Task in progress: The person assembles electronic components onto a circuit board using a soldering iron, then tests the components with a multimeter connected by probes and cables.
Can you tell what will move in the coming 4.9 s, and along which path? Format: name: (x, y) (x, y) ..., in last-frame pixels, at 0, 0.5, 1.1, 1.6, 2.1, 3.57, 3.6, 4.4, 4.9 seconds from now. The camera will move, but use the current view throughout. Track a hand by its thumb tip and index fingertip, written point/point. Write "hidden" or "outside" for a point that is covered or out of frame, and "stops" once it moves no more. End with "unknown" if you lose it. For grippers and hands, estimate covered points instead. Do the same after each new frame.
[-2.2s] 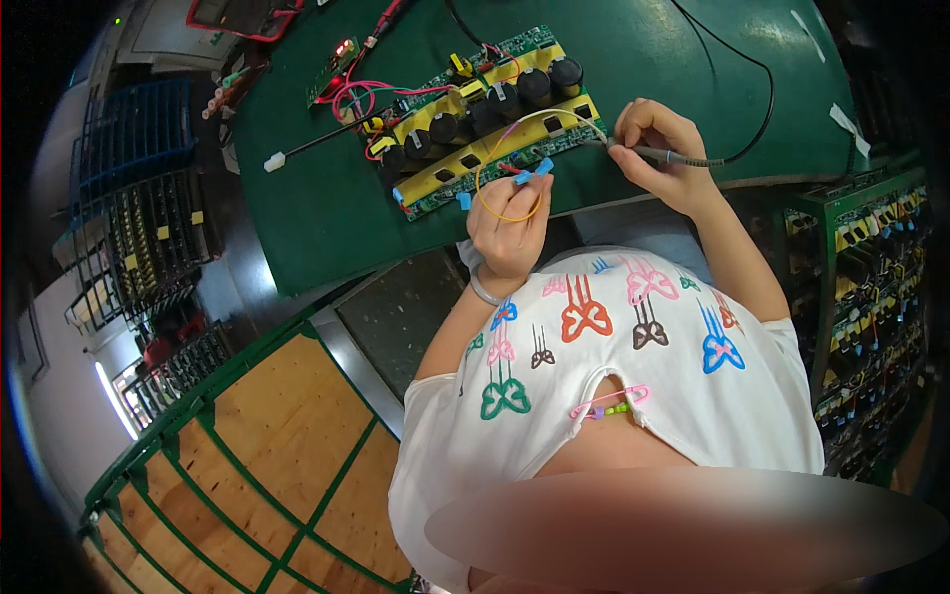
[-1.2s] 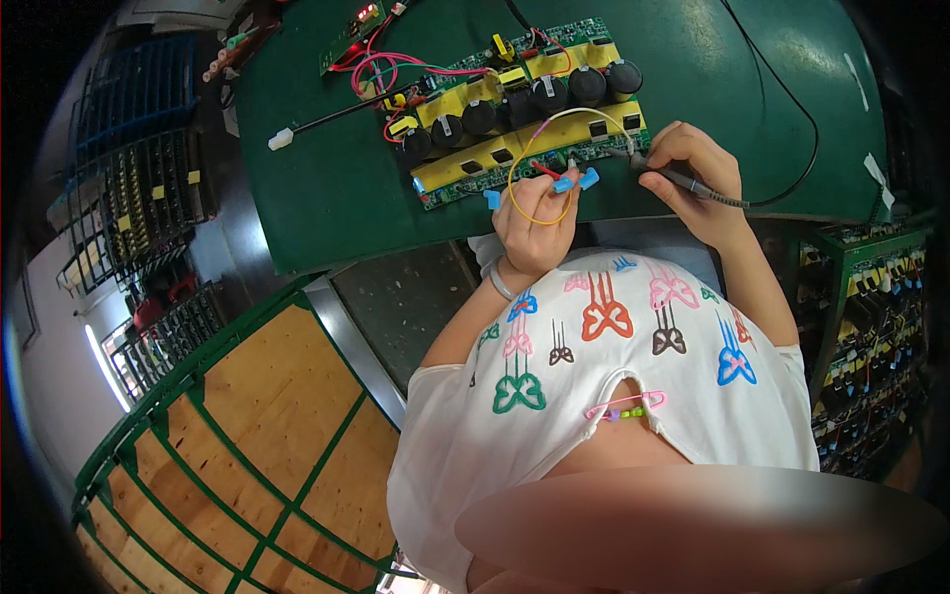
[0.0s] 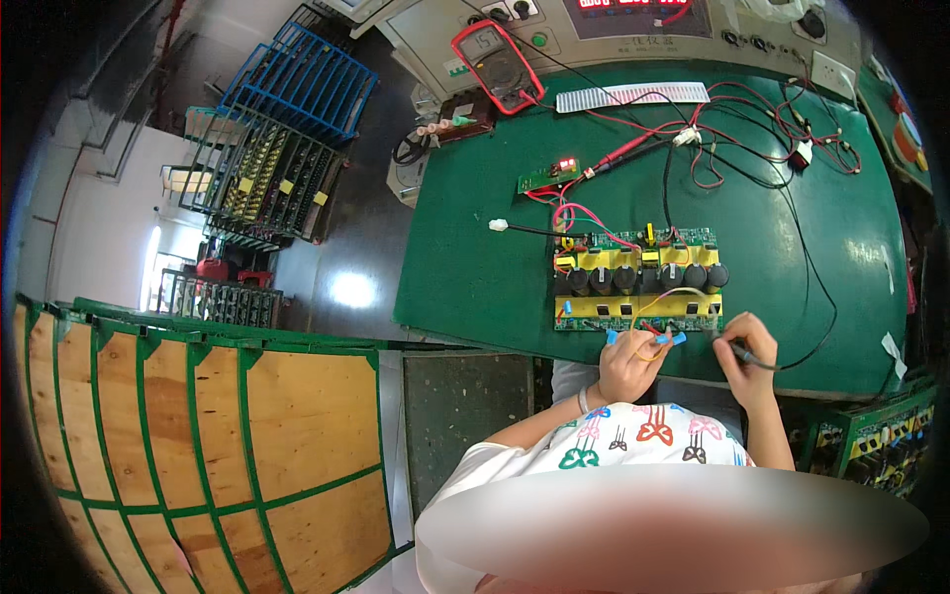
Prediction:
gray test probe: (741, 352) (755, 350) (747, 347) (749, 347) (782, 251) (751, 213) (751, 213) (723, 215) (718, 218)
yellow ground lead with clip: (653, 300) (668, 287) (665, 290) (669, 292) (688, 258) (681, 277) (681, 277) (654, 275) (656, 280)
right hand: (722, 339)/(732, 340) (736, 333)/(752, 330) (732, 331)/(745, 329) (734, 330)/(747, 331) (758, 246)/(758, 232) (735, 212)/(738, 219) (735, 211)/(737, 219) (707, 217)/(712, 221) (704, 221)/(710, 223)

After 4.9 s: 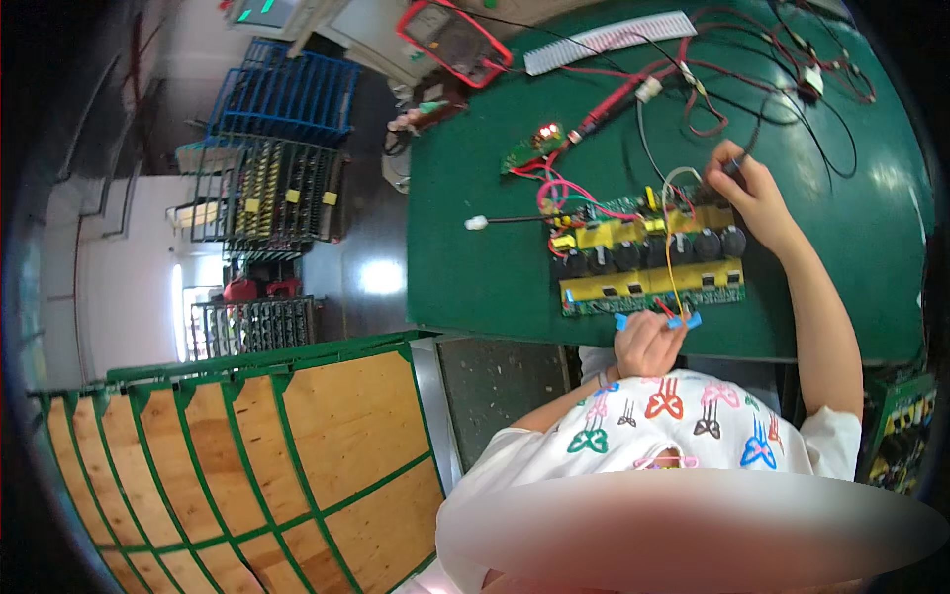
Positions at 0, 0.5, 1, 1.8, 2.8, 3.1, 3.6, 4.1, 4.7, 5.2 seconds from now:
gray test probe: (727, 169) (732, 166) (810, 159) hidden hidden hidden hidden hidden hidden hidden
yellow ground lead with clip: (668, 245) (674, 241) (763, 266) (839, 300) stops
pink wires with connector: (555, 195) (555, 195) (555, 195) (555, 195) (552, 179) (510, 168) (503, 207) (503, 207) (543, 193) (550, 201)
left hand: (684, 324)/(682, 318) (691, 319)/(680, 321) (726, 349)/(726, 349) (637, 318)/(642, 306) (631, 199)/(644, 188) (499, 157)/(505, 153) (460, 167)/(464, 155) (529, 225)/(530, 221) (545, 225)/(543, 223) (551, 224)/(548, 224)
right hand: (710, 175)/(719, 176) (714, 173)/(720, 172) (798, 141)/(792, 156) (801, 74)/(812, 57) (803, 81)/(813, 68) (809, 84)/(818, 70) (806, 80)/(815, 66) (808, 80)/(817, 66) (809, 78)/(818, 63) (810, 86)/(819, 59)

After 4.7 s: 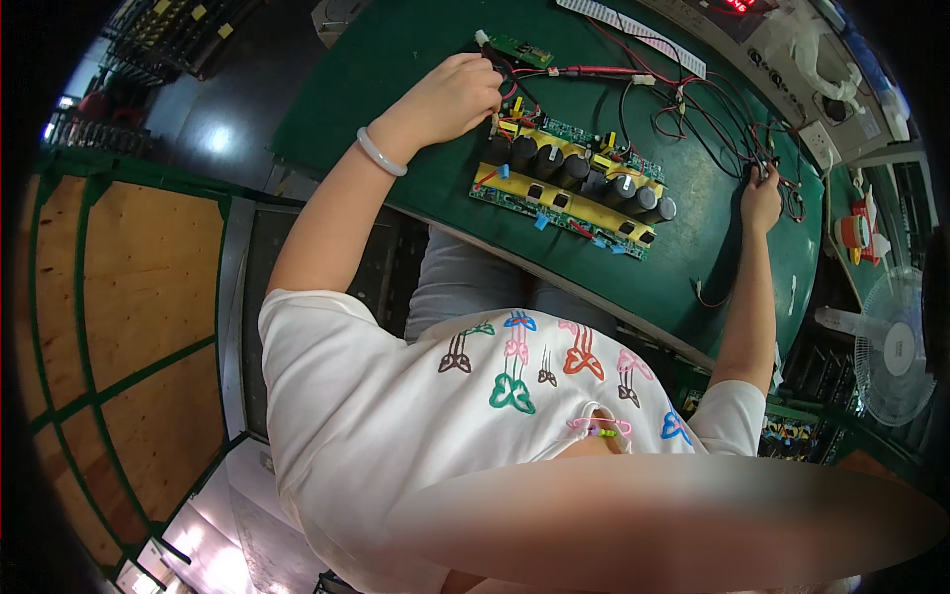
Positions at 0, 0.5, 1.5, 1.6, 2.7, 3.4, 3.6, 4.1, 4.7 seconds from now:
pink wires with connector: (505, 85) (510, 93) hidden hidden (468, 71) stops
black cable with white plug: (482, 37) (482, 37) (628, 38) (631, 46) (648, 66) (652, 85) (652, 87) (645, 90) (632, 91)
left hand: (491, 109)/(490, 107) (494, 113)/(491, 111) (590, 82)/(606, 70) (603, 85)/(612, 80) (623, 103)/(613, 94) (624, 88)/(629, 73) (625, 91)/(625, 78) (625, 92)/(619, 85) (621, 93)/(619, 86)
right hand: (755, 168)/(769, 166) (753, 171)/(774, 165) (635, 82)/(636, 68) (658, 85)/(650, 70) (681, 94)/(681, 77) (660, 96)/(657, 85) (662, 96)/(658, 85) (653, 99)/(652, 89) (648, 100)/(646, 88)

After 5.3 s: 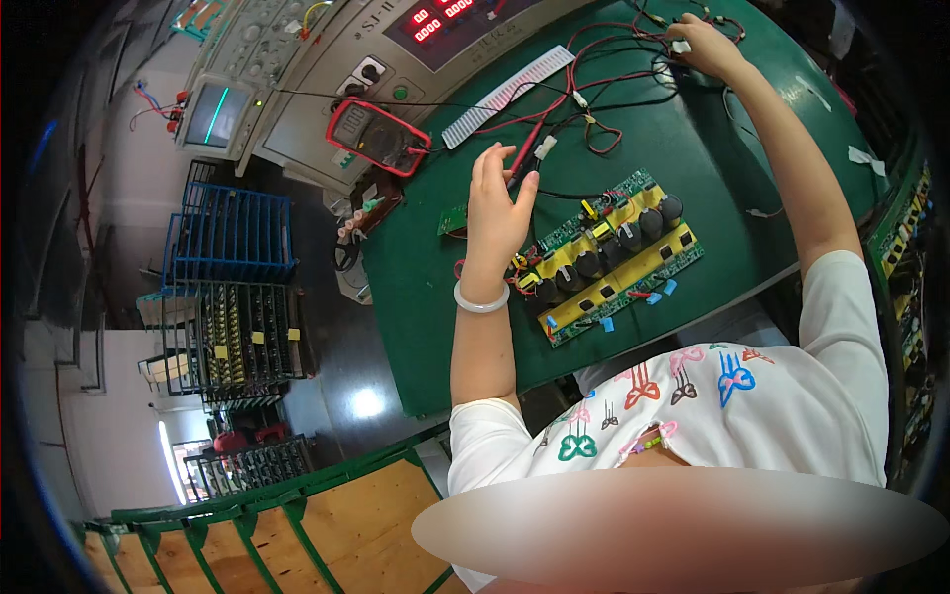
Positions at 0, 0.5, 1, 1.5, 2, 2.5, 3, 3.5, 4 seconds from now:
gray test probe: hidden hidden (741, 20) (855, 184) (787, 183) (669, 329) (657, 328) stops
yellow ground lead with clip: (769, 214) (769, 214) (810, 191) (781, 311) (677, 291) (558, 301) (547, 289) stops
left hand: (533, 175)/(513, 148) (536, 224)/(519, 190) (558, 326)/(552, 298) (734, 343)/(723, 232) (606, 394)/(619, 387) (567, 344)/(562, 344) (570, 336)/(562, 339) (575, 335)/(570, 336) (577, 333)/(571, 333)
right hand: (686, 46)/(675, 37) (681, 55)/(677, 45) (731, 17)/(735, 9) (850, 131)/(811, 99) (802, 182)/(772, 151) (649, 335)/(660, 319) (635, 332)/(637, 319) (635, 331)/(630, 319) (634, 333)/(629, 320)

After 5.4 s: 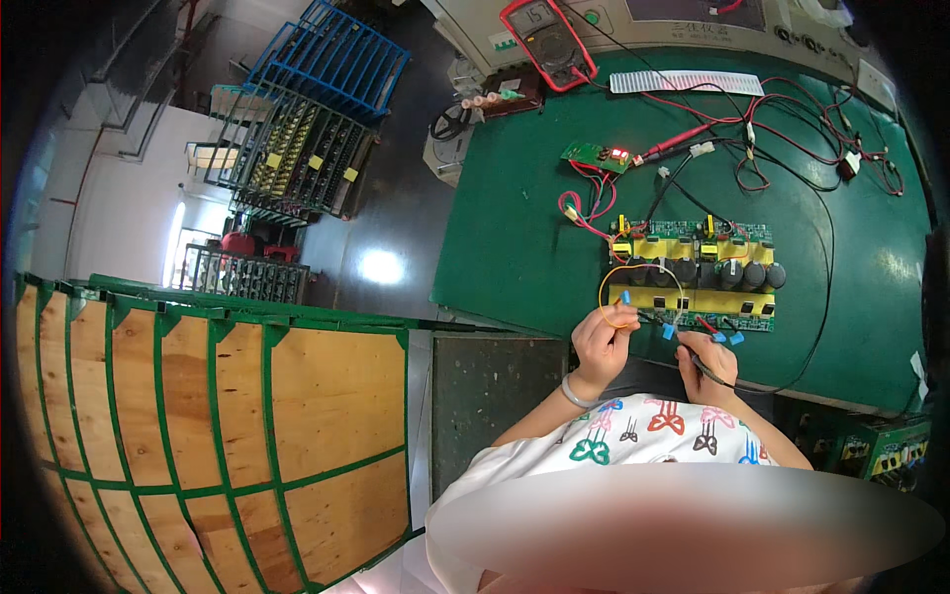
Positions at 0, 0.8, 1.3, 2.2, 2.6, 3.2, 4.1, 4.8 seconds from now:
gray test probe: (695, 361) (706, 368) (703, 363) (703, 361) (708, 381) (733, 190) (726, 194) (716, 200)
yellow ground lead with clip: (626, 267) (645, 270) (642, 270) (642, 270) (648, 278) (654, 240) (656, 241) (647, 243)
right hand: (680, 350)/(683, 337) (694, 354)/(698, 344) (693, 350)/(696, 338) (695, 346)/(695, 337) (704, 367)/(707, 356) (704, 195)/(711, 196) (710, 202)/(717, 204) (700, 201)/(712, 205)

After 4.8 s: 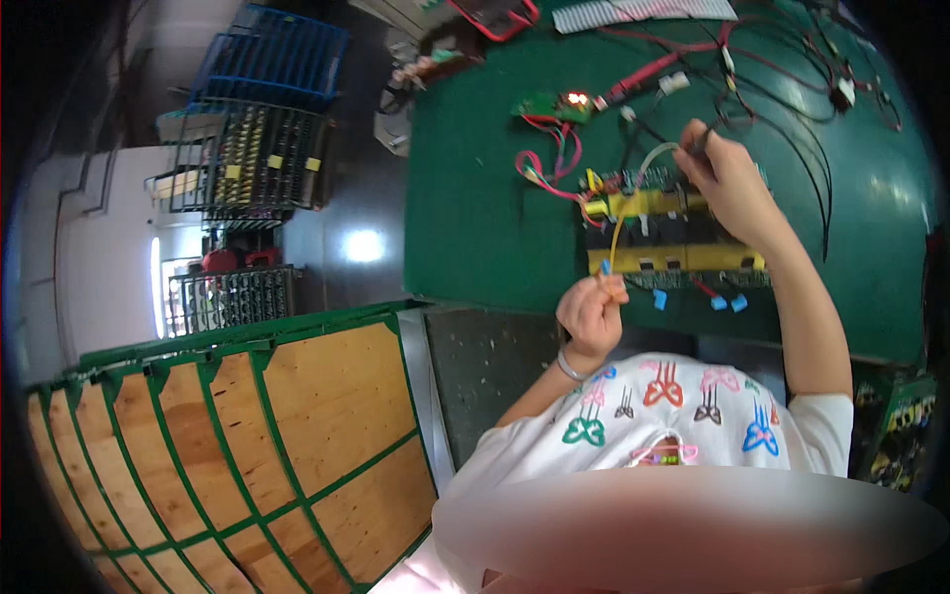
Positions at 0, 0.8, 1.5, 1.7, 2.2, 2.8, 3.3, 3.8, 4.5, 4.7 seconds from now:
gray test probe: (698, 146) (674, 134) (663, 142) (663, 146) (656, 147) (840, 117) hidden hidden hidden hidden
yellow ground lead with clip: (623, 205) (599, 205) (595, 209) (596, 212) (592, 215) (780, 219) (857, 263) stops
left hand: (613, 286)/(615, 290) (613, 283)/(613, 286) (612, 285)/(612, 289) (613, 286)/(614, 291) (614, 281)/(613, 285) (687, 274)/(695, 261) (795, 313)/(812, 299) (633, 127)/(635, 102) (638, 92)/(666, 90) (639, 88)/(671, 82)
right hand: (679, 149)/(694, 151) (648, 144)/(660, 148) (643, 154)/(655, 156) (644, 156)/(657, 159) (645, 161)/(656, 160) (833, 106)/(823, 96) (822, 97)/(829, 80) (846, 101)/(841, 99) stops

